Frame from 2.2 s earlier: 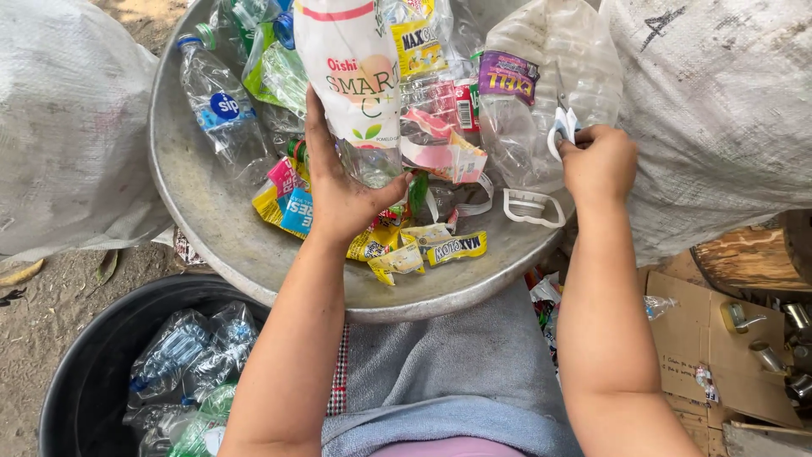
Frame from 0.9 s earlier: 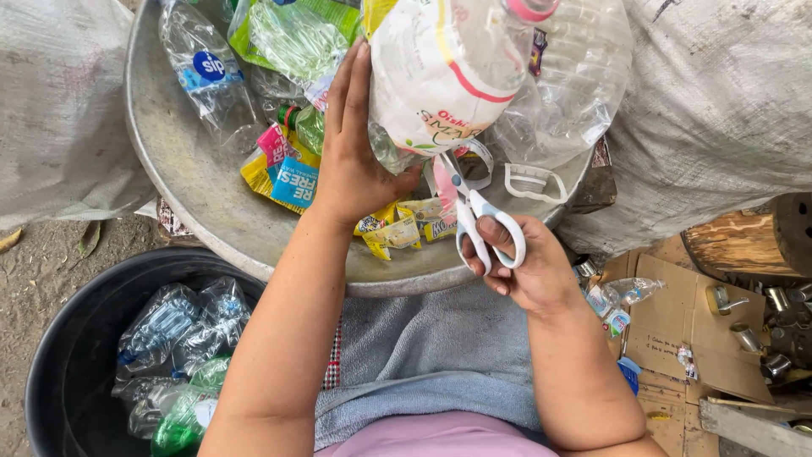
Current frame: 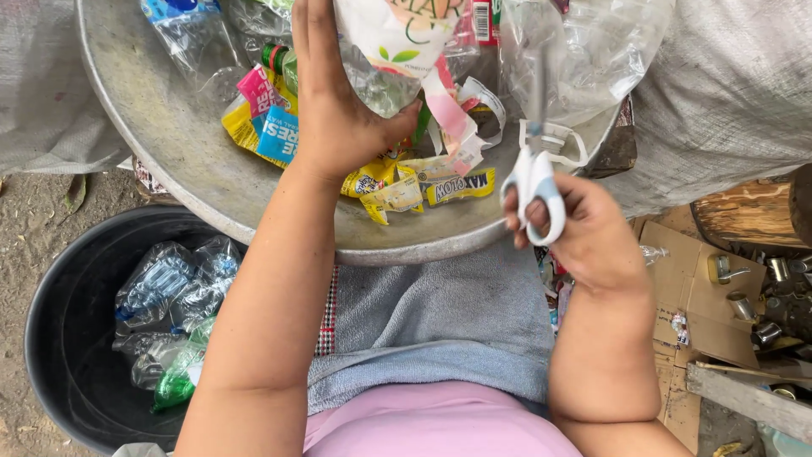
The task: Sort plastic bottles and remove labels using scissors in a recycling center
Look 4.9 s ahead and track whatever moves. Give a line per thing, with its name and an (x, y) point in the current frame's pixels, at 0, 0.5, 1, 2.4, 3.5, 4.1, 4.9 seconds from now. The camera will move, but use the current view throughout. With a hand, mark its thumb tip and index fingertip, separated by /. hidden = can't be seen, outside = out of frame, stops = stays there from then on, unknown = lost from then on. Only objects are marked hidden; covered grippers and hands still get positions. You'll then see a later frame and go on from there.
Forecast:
clear Oishi Smart C plastic bottle: (396, 36) (385, 60) (374, 85) (409, 57) (409, 47) (400, 38) (411, 66)
white and blue scissors: (534, 159) (580, 80) (589, 53) stops
white and pink label strip: (452, 117) (452, 117) (503, 86) (500, 42) (488, 40) (498, 52) (487, 55)
right hand: (529, 211)/(515, 197) (603, 51)/(607, 59) (400, 84)/(397, 57) (454, 63)/(447, 65) (440, 65)/(450, 57) (453, 48)/(455, 57) (447, 71)/(444, 88)

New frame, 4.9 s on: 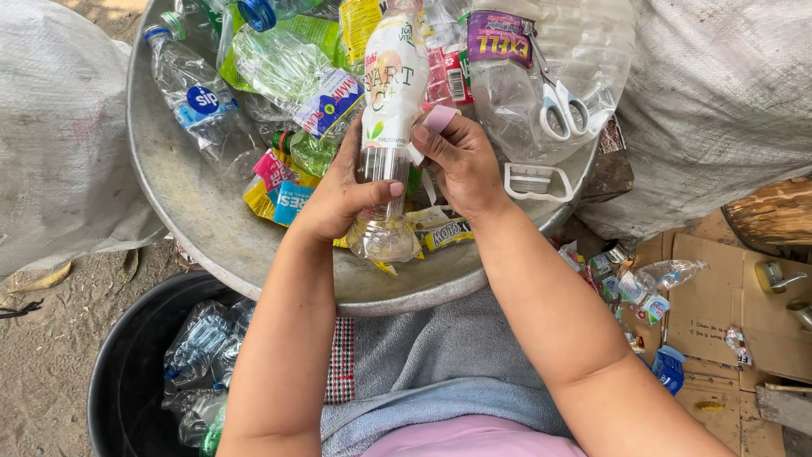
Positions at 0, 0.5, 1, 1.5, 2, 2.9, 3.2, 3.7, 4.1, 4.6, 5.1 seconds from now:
clear Oishi Smart C plastic bottle: (391, 127) (389, 131) (386, 127) (391, 135) (310, 95) (325, 102) (348, 94) (355, 97) (319, 94) (310, 94) (309, 99)
white and blue scissors: (553, 89) (553, 89) (553, 89) (553, 89) (553, 89) (418, 221) (420, 208) (420, 201) (448, 197) (534, 82) (530, 89)
white and pink label strip: (438, 121) (445, 120) (440, 129) (434, 129) (419, 126) (386, 149) (404, 162) (415, 152) (398, 147) (392, 140) (380, 135)
left hand: (405, 193)/(371, 109) (394, 195)/(373, 111) (390, 179)/(358, 100) (397, 186)/(368, 116) (350, 143)/(284, 90) (385, 168)/(264, 70) (394, 178)/(289, 67) (407, 190)/(297, 69) (378, 161)/(275, 71) (381, 144)/(282, 84) (374, 147)/(278, 89)
right hand: (420, 129)/(420, 143) (433, 121)/(426, 131) (386, 178)/(414, 132) (392, 134)/(401, 167) (456, 166)/(467, 145) (471, 268)/(416, 250) (462, 240)/(421, 213) (436, 234)/(430, 227) (484, 235)/(437, 222) (566, 95)/(560, 87) (363, 183)/(377, 204)

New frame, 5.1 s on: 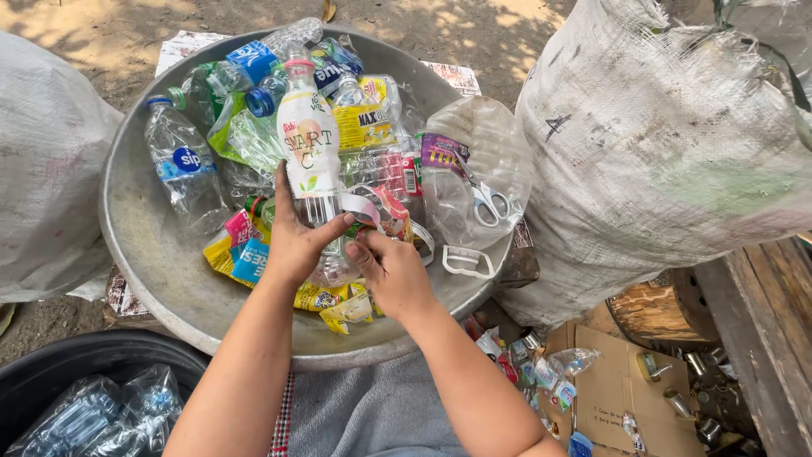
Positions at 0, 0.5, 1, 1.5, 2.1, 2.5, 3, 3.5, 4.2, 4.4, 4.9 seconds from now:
clear Oishi Smart C plastic bottle: (313, 171) (346, 191) (337, 188) (339, 202) (335, 206) (336, 211) (338, 207) (343, 199) (334, 189) (349, 188) (349, 187)
white and pink label strip: (365, 207) (392, 209) (383, 197) (384, 197) (389, 193) (393, 193) (394, 185) (399, 204) (403, 194) (421, 195) (430, 179)
left hand: (363, 215)/(285, 160) (384, 246)/(307, 159) (358, 216)/(316, 170) (365, 212)/(332, 179) (327, 215)/(339, 207) (337, 228)/(340, 202) (337, 229)/(340, 201) (345, 213)/(332, 180) (319, 197)/(337, 193) (331, 196)/(329, 186) (311, 194)/(319, 190)
right hand: (350, 242)/(354, 262) (355, 223)/(369, 201) (343, 197)/(353, 196) (353, 196)/(352, 213) (371, 186)/(372, 190) (361, 187)/(356, 216) (373, 185)/(363, 193) (361, 189)/(367, 202) (350, 209)/(369, 201) (383, 184)/(384, 187) (425, 171)/(409, 180)

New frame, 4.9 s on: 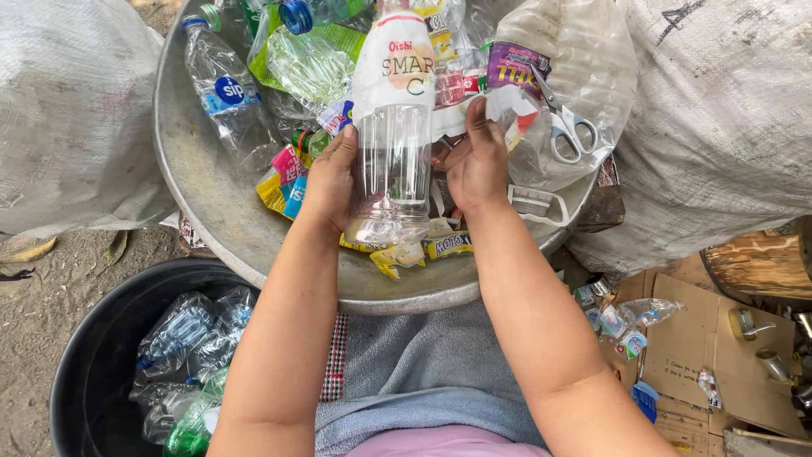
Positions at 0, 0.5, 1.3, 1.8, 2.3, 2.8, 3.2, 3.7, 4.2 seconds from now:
clear Oishi Smart C plastic bottle: (393, 121) (398, 140) (372, 136) (394, 140) (400, 147) (399, 145) (389, 154) (392, 165) (386, 160)
white and pink label strip: (488, 108) (487, 115) (464, 117) (452, 109) (524, 87) (514, 107) (484, 101) (498, 102) (506, 109)
left hand: (350, 130)/(360, 126) (388, 146)/(380, 119) (323, 140)/(351, 130) (355, 138)/(340, 108) (364, 144)/(370, 121) (361, 137)/(343, 103) (410, 185)/(361, 111) (368, 178)/(395, 151) (365, 180)/(387, 136)
right hand: (483, 97)/(463, 110) (437, 118)/(431, 122) (512, 114)/(471, 90) (435, 124)/(443, 114) (472, 119)/(468, 119) (459, 123)/(450, 117) (434, 139)/(429, 130) (476, 119)/(464, 114) (468, 128)/(453, 131)

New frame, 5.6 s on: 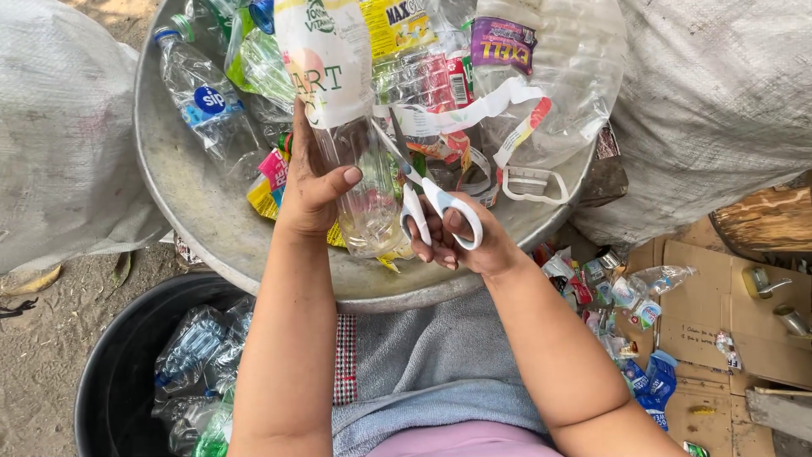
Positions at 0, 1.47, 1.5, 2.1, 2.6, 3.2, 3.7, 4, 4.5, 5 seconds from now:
clear Oishi Smart C plastic bottle: (343, 121) (317, 122) (315, 119) (333, 130) (360, 136) (371, 137) (371, 140) (365, 141) (375, 152) (367, 153)
white and blue scissors: (419, 185) (470, 165) (484, 158) (532, 114) (560, 87) stops
white and pink label strip: (482, 108) (428, 175) (426, 179) (432, 176) (411, 191) (487, 138) (429, 170) (435, 167) (431, 189) (431, 177)
left hand: (362, 175)/(300, 89) (329, 174)/(305, 91) (324, 172)/(309, 93) (322, 173)/(333, 104) (349, 176)/(354, 125) (360, 181)/(371, 136) (343, 178)/(370, 145) (329, 182)/(351, 158) (355, 170)/(375, 155) (338, 190)/(361, 160)
right hand: (452, 208)/(416, 232) (502, 202)/(443, 208) (513, 199)/(445, 199) (477, 82)/(503, 70) (373, 125)/(381, 108) (406, 120)/(402, 120) (432, 109)/(426, 107) (448, 104)/(441, 101) (398, 127)/(408, 133) (432, 109)/(423, 122)

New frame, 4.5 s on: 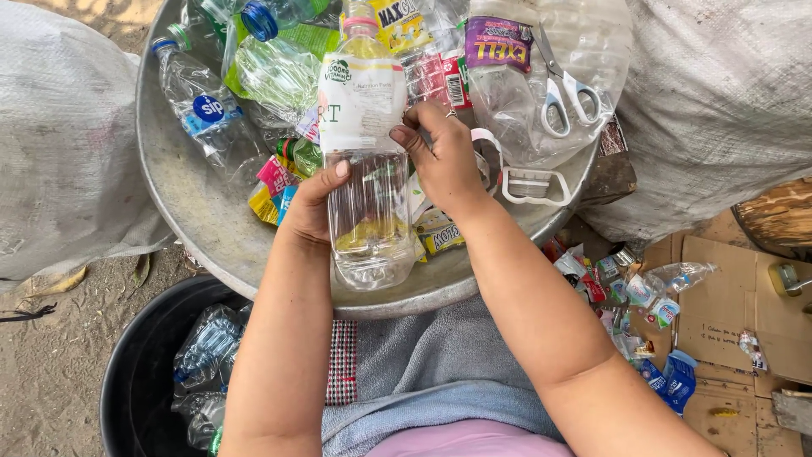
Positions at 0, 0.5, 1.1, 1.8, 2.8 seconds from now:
clear Oishi Smart C plastic bottle: (365, 155) (358, 155) (359, 148) (375, 139) (383, 142)
white and pink label strip: (425, 190) (425, 178) (429, 164) (429, 144) (428, 131)
left hand: (345, 173)/(366, 157) (330, 194)/(352, 163) (333, 178)/(364, 148) (331, 138)/(353, 135) (405, 186)/(357, 119)
right hand: (388, 128)/(400, 134) (423, 108)/(414, 122) (444, 99)/(441, 84) (462, 93)/(457, 90) (413, 106)/(417, 104)

